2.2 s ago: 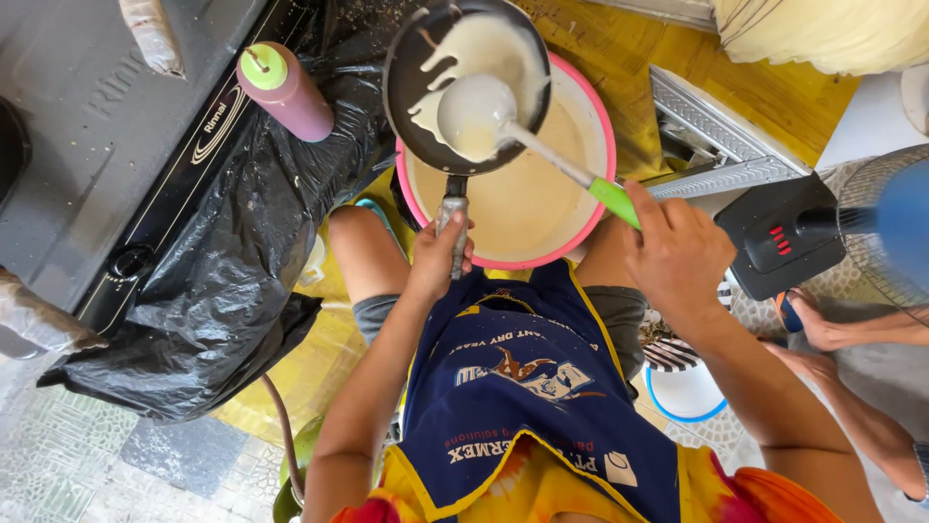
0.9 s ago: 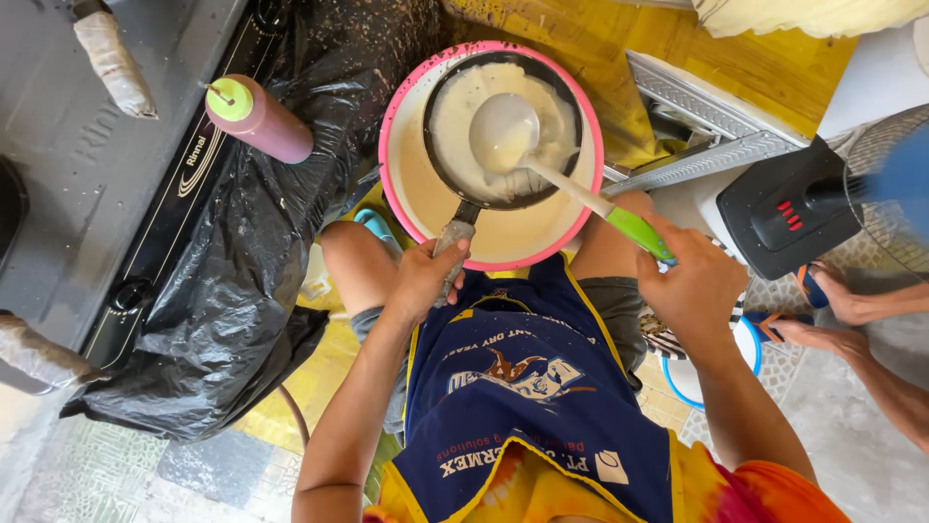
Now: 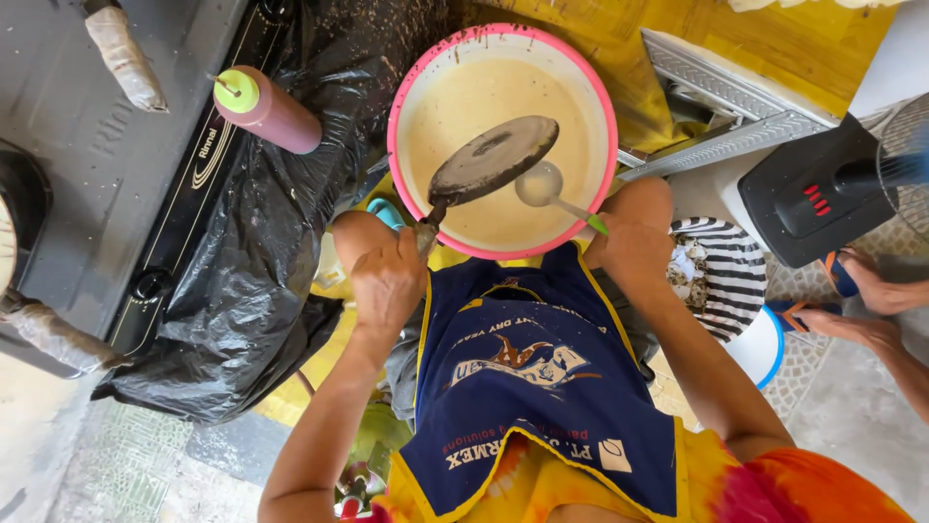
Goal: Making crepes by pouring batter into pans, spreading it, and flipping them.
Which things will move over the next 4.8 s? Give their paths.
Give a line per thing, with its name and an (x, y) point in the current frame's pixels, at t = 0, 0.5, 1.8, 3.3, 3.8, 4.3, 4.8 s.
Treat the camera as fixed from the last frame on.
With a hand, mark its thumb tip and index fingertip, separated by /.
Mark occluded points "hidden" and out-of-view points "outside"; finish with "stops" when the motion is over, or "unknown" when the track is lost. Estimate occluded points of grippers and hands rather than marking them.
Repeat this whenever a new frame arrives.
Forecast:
black crepe pan with wrapped handle: (493, 160) (485, 136) outside (142, 70) stops
black crepe pan with wrapped handle: (125, 55) (125, 55) outside hidden (167, 169) (336, 205) (480, 176)
ladle with green handle: (569, 208) (564, 225) (593, 236) stops
sauce squeeze bottle with green cap: (270, 112) (270, 112) (270, 112) (270, 112) (270, 112) (395, 86) (579, 227)
left hand: (421, 246)/(406, 231) (432, 237)/(419, 221) (118, 13)/(148, 42) (429, 187)/(428, 206) (358, 293)/(344, 286) (380, 324)/(389, 338) (464, 282)/(464, 301)
right hand: (603, 234)/(597, 221) (563, 250)/(564, 231) outside unknown

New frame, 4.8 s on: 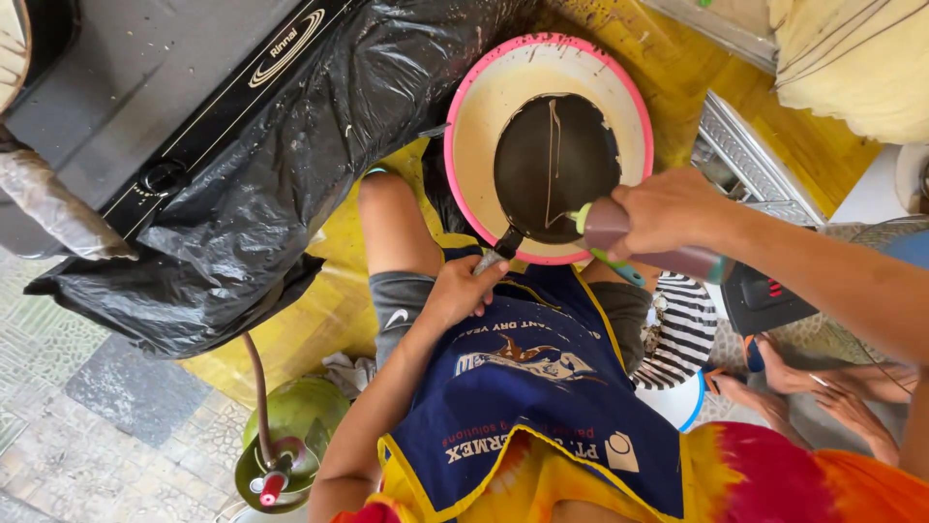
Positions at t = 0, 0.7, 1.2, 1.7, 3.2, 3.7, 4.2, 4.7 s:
black crepe pan with wrapped handle: (556, 167) (147, 110) (473, 132) (520, 132) (566, 95) (579, 164) (604, 160) (599, 157)
ladle with green handle: (617, 266) (617, 266) (582, 241) (673, 190) (612, 168) (629, 165) (653, 155) (613, 166)
sauce squeeze bottle with green cap: (646, 240) (427, 24) (380, 17) stops
left hand: (504, 265)/(494, 285) (339, 304)/(328, 311) (442, 279)/(418, 292) (471, 222)/(436, 226) (522, 192)/(522, 218) (534, 231)/(515, 245) (542, 241)/(531, 257) (538, 235)/(527, 254)
right hand: (603, 252)/(625, 202) (403, 44)/outside (581, 236)/(594, 226) (722, 214)/(722, 218) (682, 230)/(691, 209) (672, 232)/(684, 208) (691, 226)/(711, 203) (669, 229)/(684, 204)

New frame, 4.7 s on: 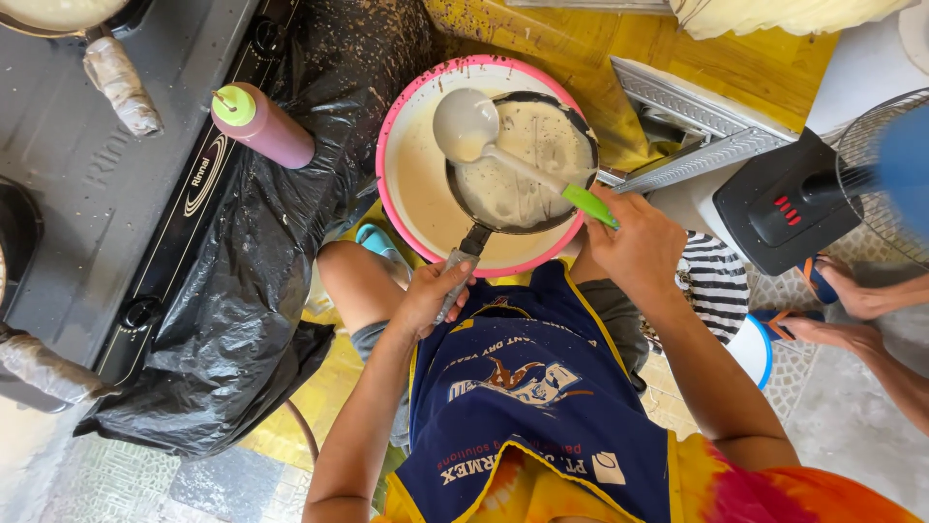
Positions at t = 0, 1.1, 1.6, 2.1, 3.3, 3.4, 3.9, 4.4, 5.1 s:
black crepe pan with wrapped handle: (521, 163) (470, 174) (486, 163) (464, 171) outside outside stops
black crepe pan with wrapped handle: (51, 370) (51, 370) (51, 370) (51, 370) outside outside hidden hidden (103, 264)
ladle with green handle: (528, 170) (556, 219) (547, 250) hidden (572, 257) stops
left hand: (469, 261)/(471, 280) (411, 266)/(388, 262) (419, 268)/(412, 265) (420, 281)/(416, 272) (31, 375)/(74, 358) unknown
right hand: (590, 217)/(594, 189) (590, 244)/(592, 239) (554, 272)/(547, 249) (163, 333)/(178, 316) (586, 33)/(558, 16) outside outside outside (281, 170)/(288, 78)

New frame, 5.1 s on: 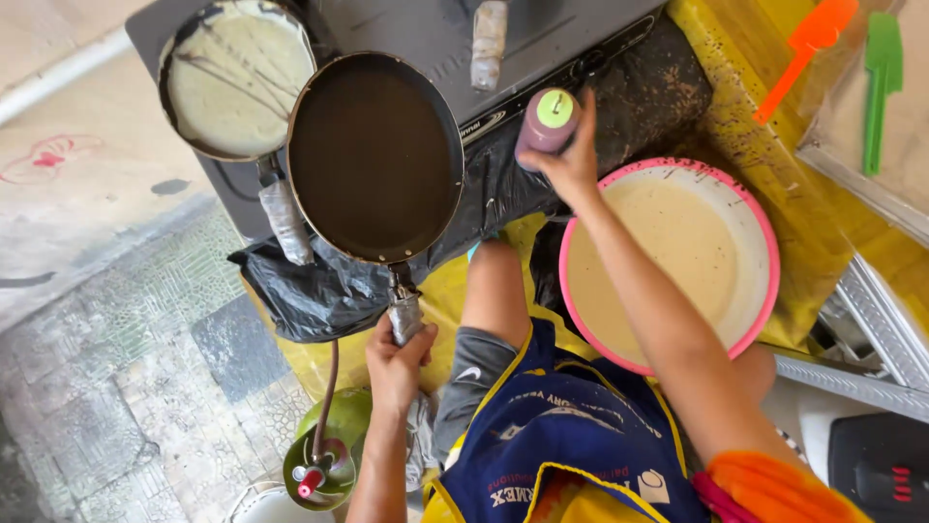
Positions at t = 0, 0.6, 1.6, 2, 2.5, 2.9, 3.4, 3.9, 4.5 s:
black crepe pan with wrapped handle: (374, 158) (627, 270) (298, 156) (565, 218) (630, 249) (648, 237) (658, 219) (645, 209) (679, 278)
ladle with green handle: (682, 386) (682, 386) hidden hidden (730, 347) (788, 361) (756, 291) (775, 268) (765, 301)
sauce squeeze bottle with green cap: (547, 128) (698, 294) (554, 129) stops
left hand: (434, 327)/(422, 319) (560, 351)/(546, 369) (418, 345)/(419, 362) (510, 346)/(493, 358) (560, 320)/(530, 328) (571, 294)/(537, 290) (596, 274)/(581, 296) (584, 310)/(585, 330) (633, 306)/(610, 324)
right hand: (515, 162)/(579, 100) (669, 320)/(699, 265) (530, 157)/(579, 105) (656, 345)/(669, 329) (755, 367)/(751, 371) (860, 421)/(860, 398) (815, 385)/(822, 352) (831, 367)/(843, 340) (796, 389)/(820, 367)

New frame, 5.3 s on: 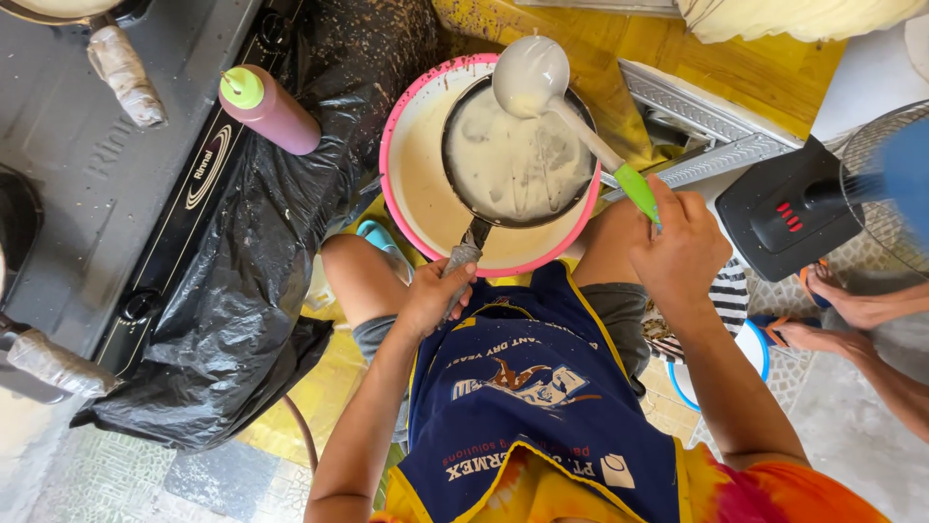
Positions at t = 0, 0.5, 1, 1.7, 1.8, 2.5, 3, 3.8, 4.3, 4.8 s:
black crepe pan with wrapped handle: (65, 7) (65, 7) (65, 7) (65, 7) outside outside outside outside (112, 130) (239, 249)
black crepe pan with wrapped handle: (518, 148) (502, 164) (480, 167) (436, 145) (422, 123) outside outside stops
ladle with green handle: (588, 137) (591, 208) (561, 244) (567, 247) (568, 247) stops
sauce squeeze bottle with green cap: (271, 110) (271, 110) (271, 110) (271, 110) (271, 110) (271, 110) (271, 110) (271, 110) (292, 101) (316, 90)
left hand: (474, 263)/(474, 277) (413, 259)/(394, 258) (415, 259)/(404, 263) (433, 260)/(427, 277) (413, 245)/(411, 270) (121, 37)/(159, 58) (228, 239)/(303, 273) (406, 233)/(406, 261) (347, 255)/(326, 243) (341, 354)/(347, 378)
right hand: (647, 214)/(653, 182) (631, 238)/(632, 222) (575, 263)/(573, 246) (149, 96)/(207, 87) (89, 53)/(124, 70) outside outside outside (334, 213)/(333, 236) (301, 111)/(315, 41)

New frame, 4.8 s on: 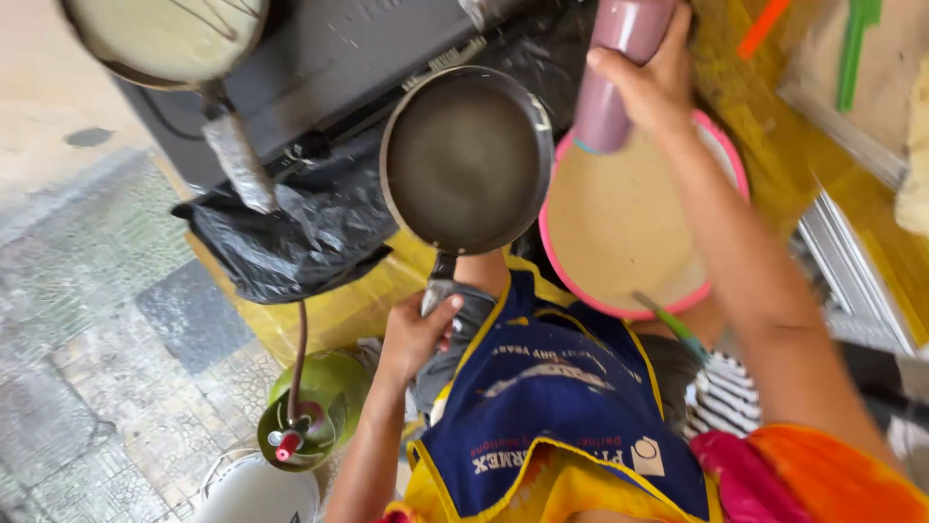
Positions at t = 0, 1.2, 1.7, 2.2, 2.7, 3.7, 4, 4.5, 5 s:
black crepe pan with wrapped handle: (466, 160) (428, 93) (549, 84) (778, 224) (836, 396) (616, 164) (618, 178) (631, 196) (672, 188)
ladle with green handle: (671, 324) (671, 324) (671, 324) (671, 324) (671, 324) (671, 324) (652, 308) (768, 292) (736, 246)
sauce squeeze bottle with green cap: (617, 65) (626, 64) (589, 51) (555, 40) stops
green plastic spatula: (856, 44) (856, 44) (849, 41) (793, 280) (806, 448) hidden hidden hidden hidden
left hand: (460, 299)/(448, 322) (456, 283)/(445, 301) (522, 260)/(516, 269) (677, 295)/(653, 303) (730, 415)/(696, 406) (558, 300)/(538, 309) (551, 292)/(523, 302) (545, 270)/(509, 275) (592, 236)/(568, 255)
right hand: (584, 73)/(647, 23) (596, 76)/(667, 24) (838, 62)/(877, 34) (804, 340)/(811, 323) (773, 503)/(767, 500) unknown

